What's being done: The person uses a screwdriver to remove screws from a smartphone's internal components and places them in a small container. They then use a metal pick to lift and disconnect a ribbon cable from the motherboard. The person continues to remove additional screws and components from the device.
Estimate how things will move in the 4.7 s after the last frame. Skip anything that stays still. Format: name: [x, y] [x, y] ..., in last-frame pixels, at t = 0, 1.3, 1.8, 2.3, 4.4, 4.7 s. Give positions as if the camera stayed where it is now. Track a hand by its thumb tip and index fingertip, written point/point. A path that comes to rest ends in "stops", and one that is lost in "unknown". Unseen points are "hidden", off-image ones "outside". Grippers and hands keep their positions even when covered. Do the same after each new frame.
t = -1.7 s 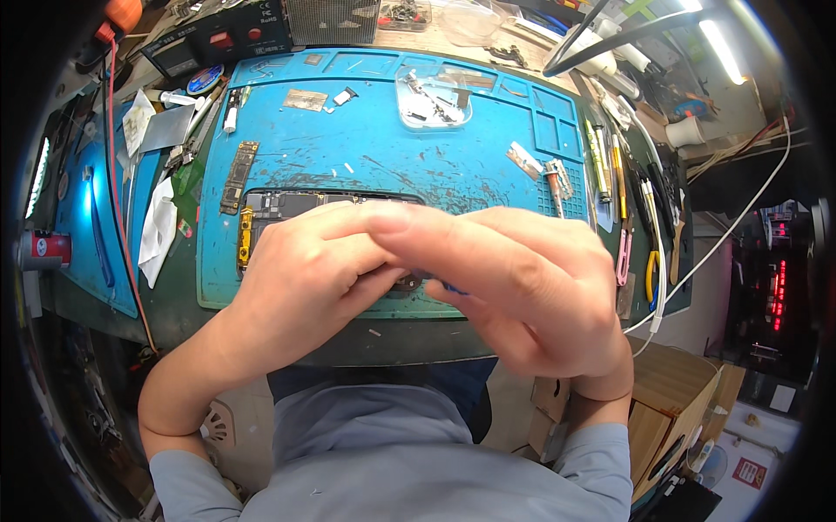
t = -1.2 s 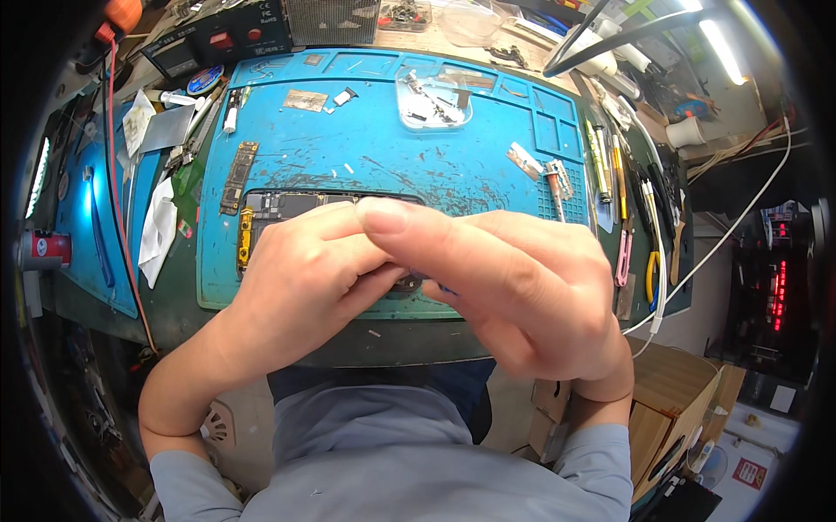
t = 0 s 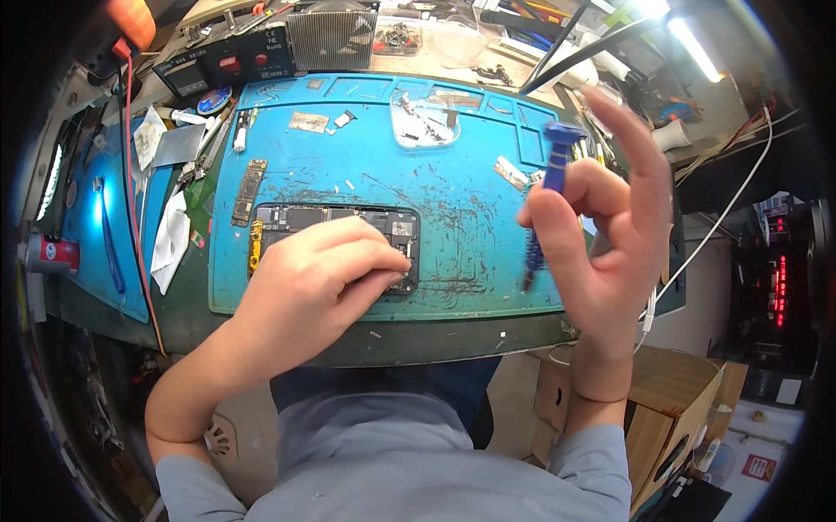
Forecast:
blue precision screwdriver: [546, 202] [512, 197] stops
metal tweezers: hidden hidden [582, 234] [599, 289] [499, 250] [514, 241]
opened black smartphone: [334, 228] [334, 228] [334, 228] [362, 250] [359, 242] [352, 235]
left hand: [381, 283]/[397, 265] [306, 164]/[320, 146] [300, 166]/[318, 140] [338, 290]/[357, 218] [339, 317]/[346, 245] [337, 166]/[338, 147]
right hand: [513, 204]/[550, 109] [579, 202]/[582, 197] [584, 254]/[590, 230] [601, 245]/[590, 232] [451, 247]/[452, 222] [458, 233]/[462, 220]

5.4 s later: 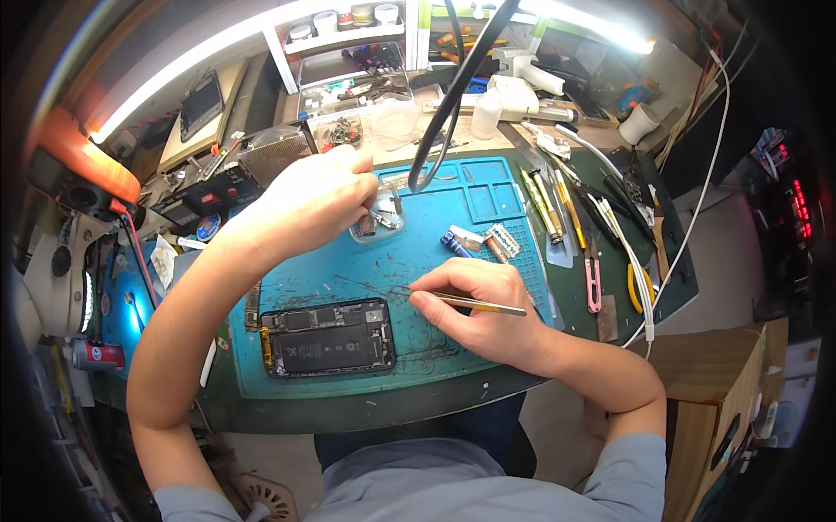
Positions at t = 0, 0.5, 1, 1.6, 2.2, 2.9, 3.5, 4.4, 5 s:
metal tweezers: [466, 301] [462, 302] [457, 314] [453, 322] [454, 314] [462, 311] [463, 306] [470, 301] [457, 336]
long thin metal bracket: [378, 217] [363, 202] [377, 348] [389, 353] [388, 313] [387, 329] [374, 291] [361, 268] [360, 259]
left hand: [360, 212]/[354, 205] [338, 208]/[346, 191] [349, 327]/[369, 325] [363, 332]/[384, 328] [368, 292]/[369, 280] [362, 306]/[360, 298] [349, 280]/[341, 274] [329, 260]/[321, 253] [356, 318]/[361, 300]
right hand: [418, 301]/[419, 292] [414, 304]/[415, 291] [401, 340]/[400, 317] [396, 350]/[403, 330] [403, 331]/[410, 315] [412, 316]/[420, 300] [421, 302]/[410, 274] [424, 312]/[418, 292] [419, 338]/[407, 320]

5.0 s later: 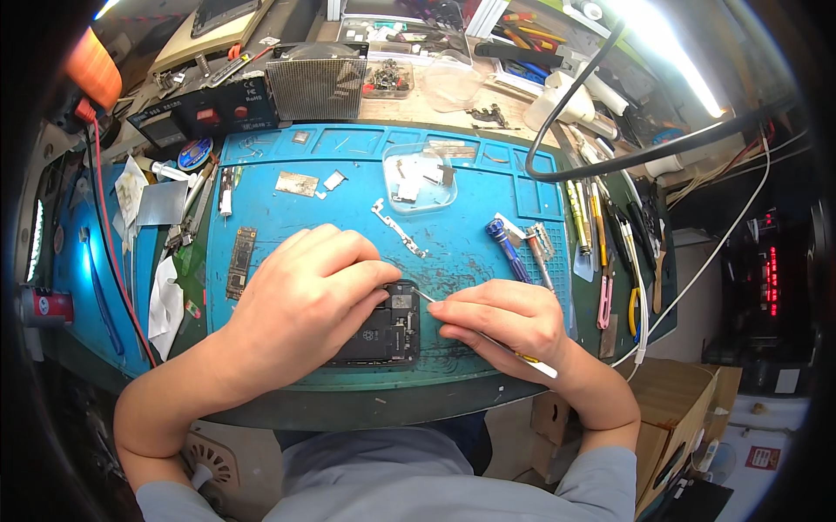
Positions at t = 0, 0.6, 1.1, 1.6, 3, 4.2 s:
blue precision screwdriver: [512, 256] [512, 256] [512, 256] [511, 251] [482, 292] [495, 276]
metal tweezers: [490, 337] [499, 336] [553, 233] hidden hidden hidden
left hand: [372, 298]/[386, 279] [367, 290]/[385, 270] [371, 281]/[384, 267] [372, 271]/[383, 257] [386, 296]/[381, 289] [393, 303]/[396, 280]
right hand: [442, 331]/[437, 310] [449, 331]/[448, 306] [549, 263]/[545, 225] [493, 267]/[548, 171] [449, 299]/[526, 214] [462, 293]/[534, 190]

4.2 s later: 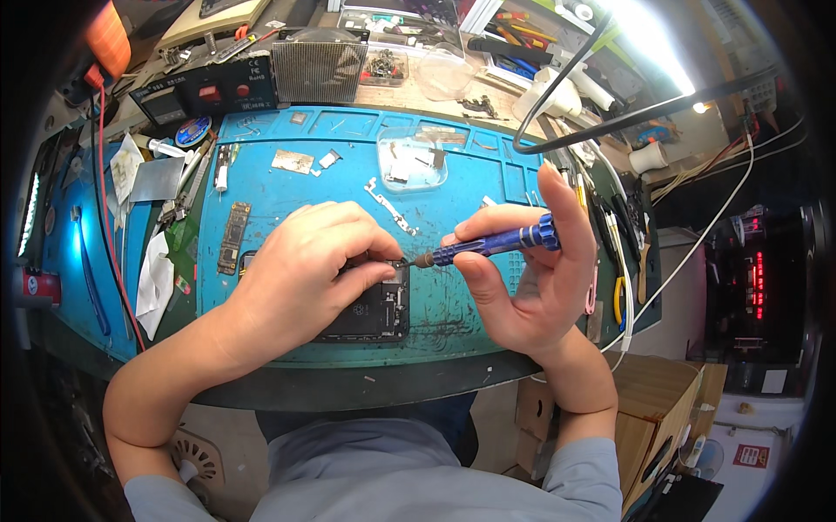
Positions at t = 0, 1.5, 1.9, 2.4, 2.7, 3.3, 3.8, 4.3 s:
blue precision screwdriver: [486, 245] [483, 247] [479, 242] [465, 218] [460, 217] [451, 227] stops
left hand: [383, 280]/[386, 257] [382, 280]/[375, 267] [385, 278]/[385, 260] [387, 264]/[398, 248] [388, 264]/[403, 247] [385, 271]/[390, 250] stops
right hand: [452, 266]/[523, 165] [443, 267]/[512, 173] [441, 259]/[524, 152] [418, 250]/[478, 130] [420, 251]/[469, 132] [411, 264]/[447, 152] [418, 256]/[460, 146] [412, 258]/[445, 159]

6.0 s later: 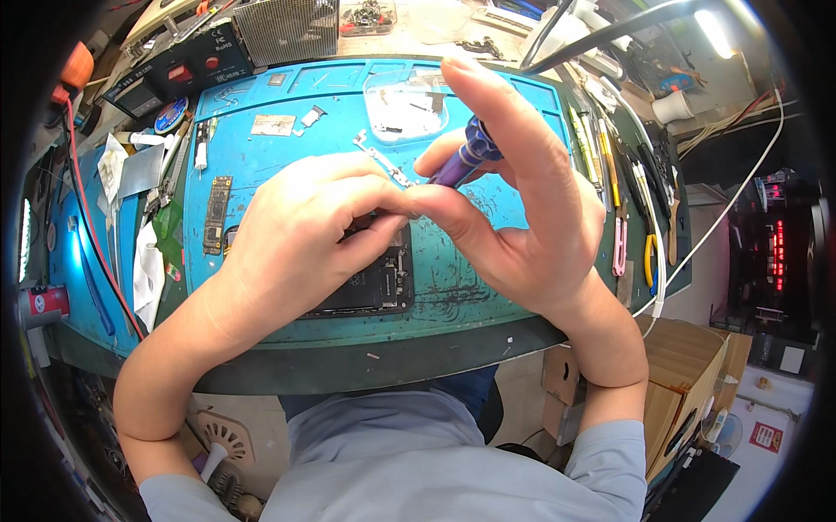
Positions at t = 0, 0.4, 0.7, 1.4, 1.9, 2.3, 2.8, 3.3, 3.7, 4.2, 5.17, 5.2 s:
blue precision screwdriver: [458, 164] [457, 166] [452, 173] [444, 178] [435, 193] stops
left hand: [381, 226]/[393, 206] [381, 228]/[390, 206] [383, 227]/[388, 207] [391, 224]/[392, 208] [392, 226]/[390, 210] [389, 225]/[388, 212] [391, 228]/[387, 216] [392, 228]/[387, 216] [390, 232]/[390, 214] [391, 229]/[386, 217] [371, 189]/[379, 172] [366, 185]/[374, 169]
right hand: [410, 210]/[450, 71] [407, 210]/[446, 73] [402, 208]/[438, 79] [405, 210]/[426, 91] [422, 212]/[396, 106] [426, 226]/[413, 127] [418, 228]/[404, 119] [414, 226]/[403, 124] [413, 220]/[400, 117] [417, 217]/[399, 121] [418, 220]/[407, 139] [418, 219]/[407, 138]

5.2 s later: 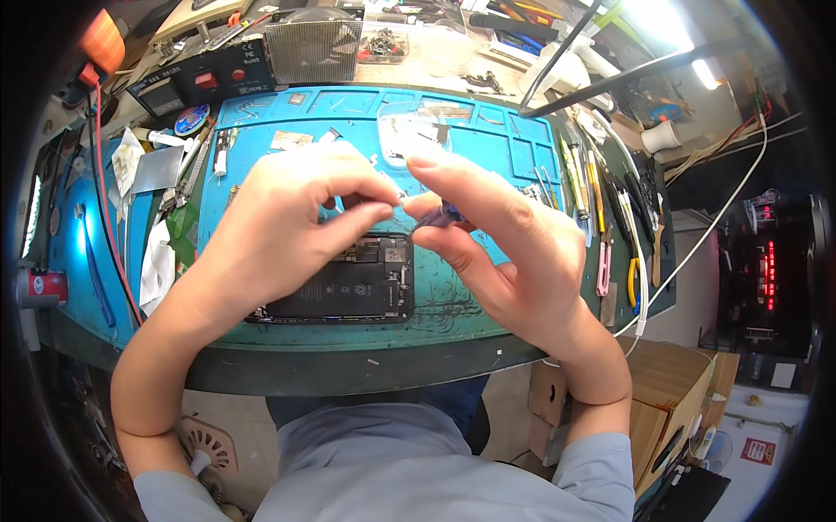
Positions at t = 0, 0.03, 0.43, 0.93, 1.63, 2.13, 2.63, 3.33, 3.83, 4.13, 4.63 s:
blue precision screwdriver: [439, 217] [439, 218] [445, 210] [535, 172] [526, 219] [519, 253] stops
small metal cover plate: hidden hidden hidden hidden hidden hidden [405, 155] [373, 184] [423, 197] [425, 203] [383, 248]
left hand: [380, 209]/[388, 193] [376, 205]/[384, 190] [361, 207]/[366, 191] [318, 163]/[335, 141] [266, 115]/[281, 99] [293, 125]/[297, 74] [344, 163]/[355, 136] [351, 190]/[359, 165] [311, 340]/[331, 253] [322, 340]/[346, 263] [320, 341]/[342, 266]
right hand: [422, 238]/[419, 167] [422, 237]/[420, 166] [422, 229]/[424, 153] [524, 171]/[568, 101] [449, 165]/[458, 151] [409, 155]/[421, 136] [405, 164]/[400, 141] [396, 207]/[383, 188] [437, 219]/[437, 200] [439, 224]/[437, 205] [415, 265]/[408, 241]

